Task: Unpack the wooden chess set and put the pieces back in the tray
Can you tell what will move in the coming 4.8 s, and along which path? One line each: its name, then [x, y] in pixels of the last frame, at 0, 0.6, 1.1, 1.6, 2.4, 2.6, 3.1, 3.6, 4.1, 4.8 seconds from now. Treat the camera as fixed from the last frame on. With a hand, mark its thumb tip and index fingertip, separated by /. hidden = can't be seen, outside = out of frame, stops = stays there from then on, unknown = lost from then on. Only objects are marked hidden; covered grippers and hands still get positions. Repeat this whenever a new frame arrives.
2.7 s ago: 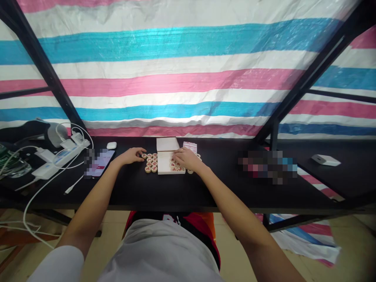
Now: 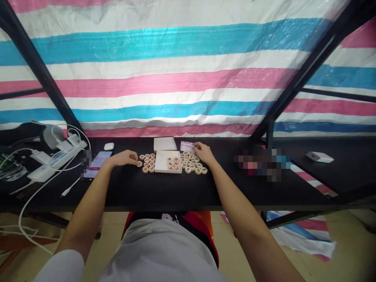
round wooden chess piece with red character: [169, 160] [169, 160] [169, 160] [169, 160] [170, 158] [167, 159] [141, 161] [141, 163] stops
left hand: [140, 165]/[137, 164] [142, 160]/[138, 159] [143, 164]/[144, 152] [156, 157]/[161, 157] [167, 159]/[168, 159] [167, 163]/[168, 160] [143, 161]/[143, 158] [139, 169]/[141, 162] [143, 158]/[143, 148] [144, 160]/[144, 155]

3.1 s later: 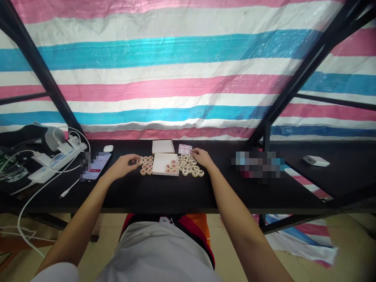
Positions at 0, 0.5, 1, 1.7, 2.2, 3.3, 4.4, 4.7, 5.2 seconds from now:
round wooden chess piece with red character: [173, 162] [173, 162] [173, 162] [173, 162] [173, 162] [173, 159] [136, 170] stops
left hand: [141, 163]/[141, 160] [137, 170]/[139, 164] [141, 159]/[141, 150] [142, 162]/[143, 156] [140, 159]/[142, 152] [174, 164]/[176, 161] [137, 175]/[139, 173] [153, 173]/[157, 172] [171, 169]/[171, 165]

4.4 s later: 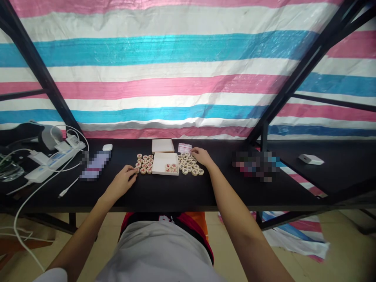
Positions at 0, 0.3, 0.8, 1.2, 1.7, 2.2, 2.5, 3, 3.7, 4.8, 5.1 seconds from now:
round wooden chess piece with red character: [168, 165] [168, 165] [169, 162] [140, 142] [138, 157] hidden hidden hidden [135, 157] stops
left hand: [138, 175]/[140, 172] [155, 173]/[158, 172] [172, 169]/[172, 165] [144, 145]/[144, 142] [141, 156]/[142, 156] [141, 156]/[141, 154] [155, 163]/[156, 154] [155, 165]/[155, 152] [154, 178]/[154, 169] [157, 177]/[156, 164] [144, 159]/[144, 152]

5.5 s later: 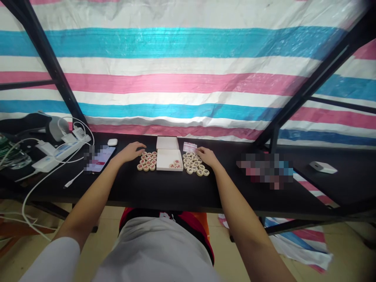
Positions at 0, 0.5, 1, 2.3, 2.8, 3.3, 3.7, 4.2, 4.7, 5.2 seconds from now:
round wooden chess piece with red character: [177, 162] [178, 160] [177, 157] [135, 156] [136, 156] stops
round wooden chess piece with red character: [172, 165] [172, 165] [172, 165] [172, 165] [172, 165] [174, 165] [173, 160] [135, 161] stops
left hand: [145, 150]/[146, 149] [178, 163]/[178, 163] [177, 160]/[177, 161] [137, 156]/[134, 157] [151, 157]/[152, 157] [173, 167]/[170, 166] [173, 163]/[170, 162] [135, 159]/[130, 161] [135, 160]/[133, 161] [138, 166]/[136, 163]

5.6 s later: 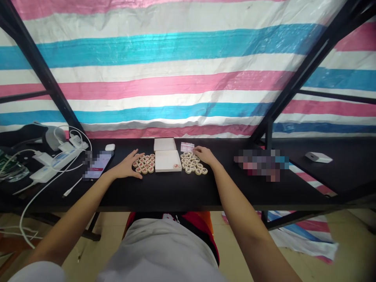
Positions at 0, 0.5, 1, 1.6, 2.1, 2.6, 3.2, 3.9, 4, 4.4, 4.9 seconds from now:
round wooden chess piece with red character: [176, 165] [176, 165] [176, 165] [176, 165] [176, 165] [175, 162] [128, 170] [133, 168] stops
left hand: [142, 179]/[144, 155] [148, 176]/[147, 155] [152, 174]/[149, 156] [139, 157]/[141, 153] [142, 159]/[145, 156] [175, 164]/[178, 164] [130, 172]/[128, 173] [129, 175]/[131, 164] [130, 176]/[129, 164] [131, 178]/[131, 166] [131, 178]/[131, 167]
right hand: [194, 151]/[193, 151] [194, 152]/[193, 152] [194, 152]/[193, 152] [184, 150]/[181, 148] [177, 167]/[176, 164] [196, 149]/[193, 149] [195, 151]/[193, 150] [206, 165]/[207, 158] [203, 175]/[207, 166] [198, 179]/[203, 166] [201, 178]/[203, 171]

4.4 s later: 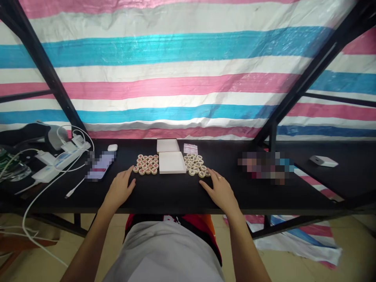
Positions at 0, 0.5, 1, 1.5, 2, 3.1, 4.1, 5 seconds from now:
right hand: [202, 181]/[207, 168] [206, 180]/[207, 174] [207, 181]/[208, 175] [206, 181]/[207, 174] [206, 181]/[207, 173] [209, 180]/[209, 181] [209, 181]/[208, 179] [210, 179]/[209, 177]

